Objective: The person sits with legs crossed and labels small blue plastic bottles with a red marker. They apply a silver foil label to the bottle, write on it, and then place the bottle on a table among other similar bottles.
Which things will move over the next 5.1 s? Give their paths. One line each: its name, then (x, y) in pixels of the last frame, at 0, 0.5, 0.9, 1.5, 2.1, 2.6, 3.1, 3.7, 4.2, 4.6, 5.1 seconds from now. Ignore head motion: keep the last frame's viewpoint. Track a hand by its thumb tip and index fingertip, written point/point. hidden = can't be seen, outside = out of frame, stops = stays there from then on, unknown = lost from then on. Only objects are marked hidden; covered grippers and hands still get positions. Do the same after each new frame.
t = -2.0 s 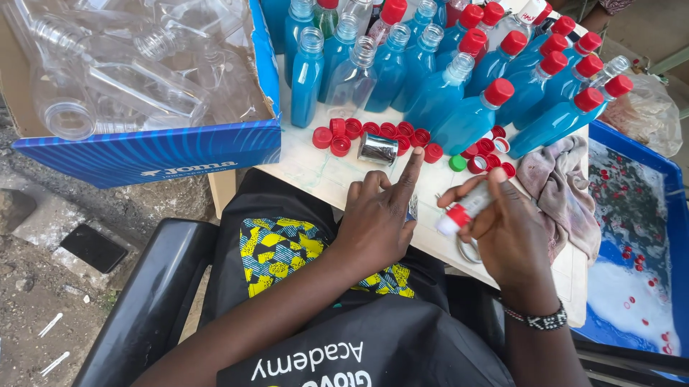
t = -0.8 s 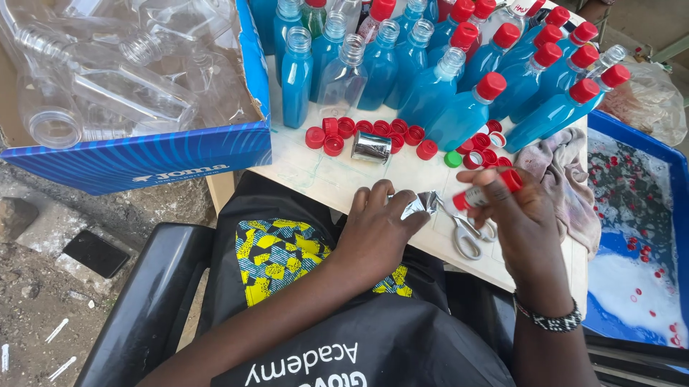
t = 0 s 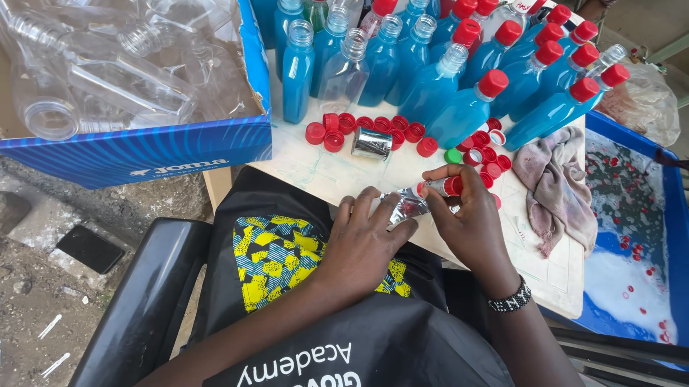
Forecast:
red and white glue stick: (440, 188) (466, 174) (423, 183) (433, 186) (437, 187) (459, 188) (462, 182) (451, 175) (468, 183) (419, 186) (442, 176)
left hand: (399, 233)/(411, 225) (394, 211)/(404, 195) (398, 214)/(395, 170) (396, 217)/(391, 175) (395, 219)/(392, 176) (393, 219)/(391, 175) (394, 220)/(389, 171) (390, 221)/(387, 169) stops
right hand: (425, 188)/(434, 174) (445, 182)/(469, 159) (415, 192)/(418, 171) (419, 195)/(431, 166) (426, 198)/(431, 172) (449, 196)/(457, 172) (444, 188)/(462, 170) (436, 180)/(453, 161) (487, 174)/(477, 169) (401, 195)/(418, 167) (426, 182)/(439, 165)

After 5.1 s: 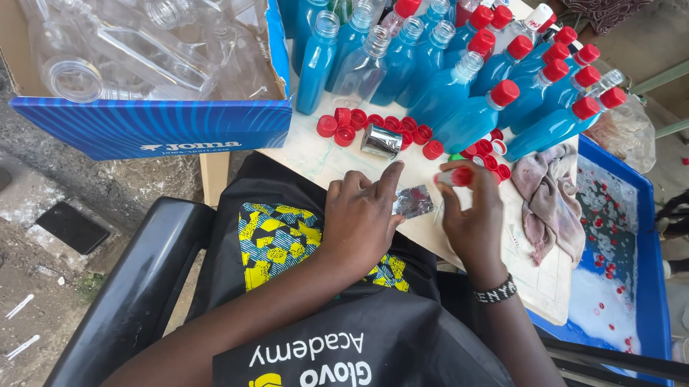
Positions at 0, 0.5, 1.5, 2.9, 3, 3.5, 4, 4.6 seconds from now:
red and white glue stick: (453, 177) (457, 188) (450, 204) (470, 205) (471, 207) (448, 212) (439, 195) (462, 181)
right hand: (436, 182)/(451, 166) (443, 194)/(456, 178) (435, 213)/(451, 205) (463, 216)/(469, 210) (460, 218)/(472, 215) (440, 222)/(452, 221) (429, 196)/(448, 184) (451, 181)/(467, 176)

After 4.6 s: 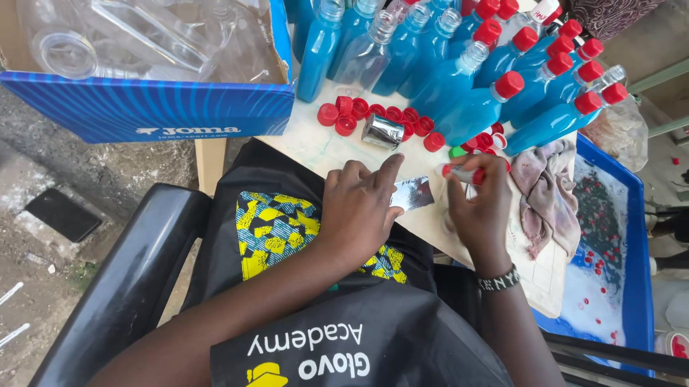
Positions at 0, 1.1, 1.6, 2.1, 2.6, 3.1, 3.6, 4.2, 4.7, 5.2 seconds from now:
red and white glue stick: (463, 174) (480, 177) (496, 185) (501, 187) (507, 188) (436, 176) (419, 178) (396, 181) (429, 171) (426, 182)
silver foil label: (411, 193) (410, 194) (423, 195) (434, 196) (432, 168) (386, 174) (382, 186) (370, 180) stops
left hand: (396, 210)/(398, 157) (397, 206)/(393, 157) (424, 179)/(432, 180) (424, 175)/(434, 173) (410, 161)/(410, 166) (371, 171)/(367, 166) (363, 180)/(370, 166) (357, 173)/(353, 154) (355, 175)/(351, 155) (353, 175)/(347, 156)
right hand: (451, 174)/(468, 169) (489, 169)/(492, 164) (512, 178)/(503, 169) (518, 179)/(513, 167) (514, 182)/(528, 171) (424, 174)/(459, 156) (404, 180)/(435, 157) (390, 185)/(407, 162) (409, 176)/(426, 153) (407, 193)/(416, 166)

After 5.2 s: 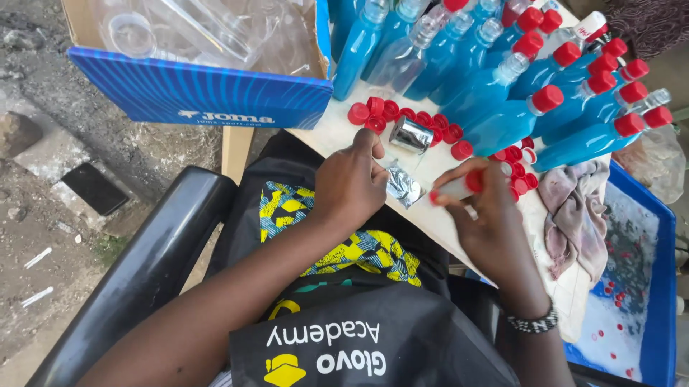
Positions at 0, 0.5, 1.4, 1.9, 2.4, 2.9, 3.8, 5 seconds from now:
red and white glue stick: (458, 188) (455, 189) (470, 171) (481, 169) (481, 169) (481, 169) (481, 169) hidden
silver foil label: (402, 184) (405, 186) (412, 187) (420, 160) (436, 170) (458, 166) (515, 136) (469, 170)
blue bottle with red cap: (506, 125) (506, 125) (506, 125) (506, 125) (506, 125) (506, 125) (506, 125) (463, 155)
left hand: (383, 175)/(380, 155) (384, 175)/(380, 156) (389, 179)/(384, 158) (420, 160)/(400, 156) (434, 161)/(414, 158) (434, 158)/(417, 135) (501, 124)/(506, 114) (457, 178)/(477, 126)
right hand: (438, 197)/(450, 171) (443, 196)/(450, 175) (457, 173)/(480, 177) (401, 195)/(439, 174) (435, 185)/(465, 175) (472, 177)/(479, 177) (518, 145)/(525, 150) (472, 179)/(488, 157)

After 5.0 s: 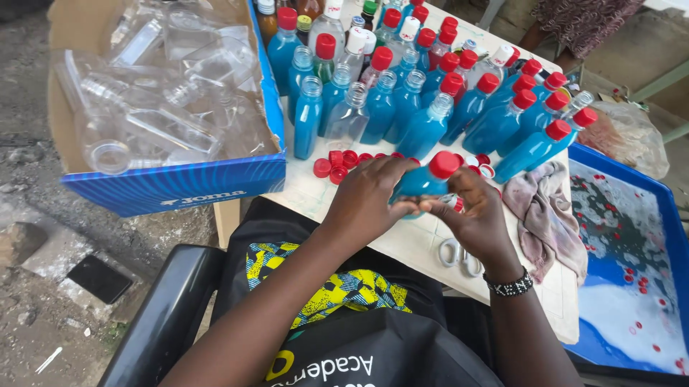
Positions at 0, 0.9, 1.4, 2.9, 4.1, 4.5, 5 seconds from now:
silver foil label: (422, 201) (407, 201) (408, 203) (407, 203) stops
left hand: (413, 210)/(416, 164) (390, 197)/(396, 173) (389, 210)/(381, 196) (393, 201)/(395, 173) (404, 202)/(398, 174) (399, 198)/(400, 175) (396, 200)/(399, 178)
right hand: (429, 208)/(438, 186) (430, 201)/(423, 181) (427, 211)/(429, 209) (426, 201)/(421, 181) (420, 207)/(424, 185) (432, 203)/(423, 194) (435, 198)/(422, 196)

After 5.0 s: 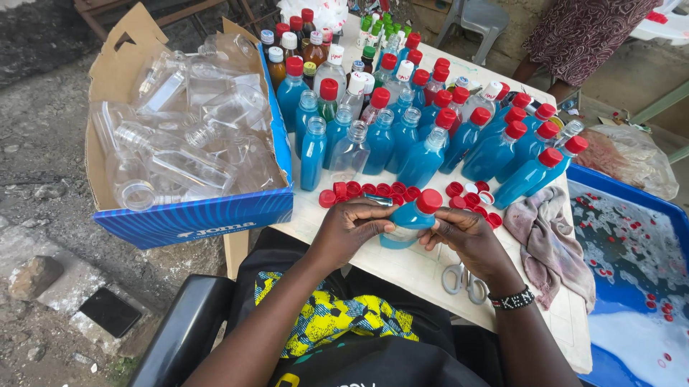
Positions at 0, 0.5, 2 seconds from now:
left hand: (394, 226)/(396, 206) (380, 216)/(386, 205) (365, 212)/(366, 181)
right hand: (432, 223)/(420, 222) (449, 218)/(440, 209) (443, 231)/(437, 214)

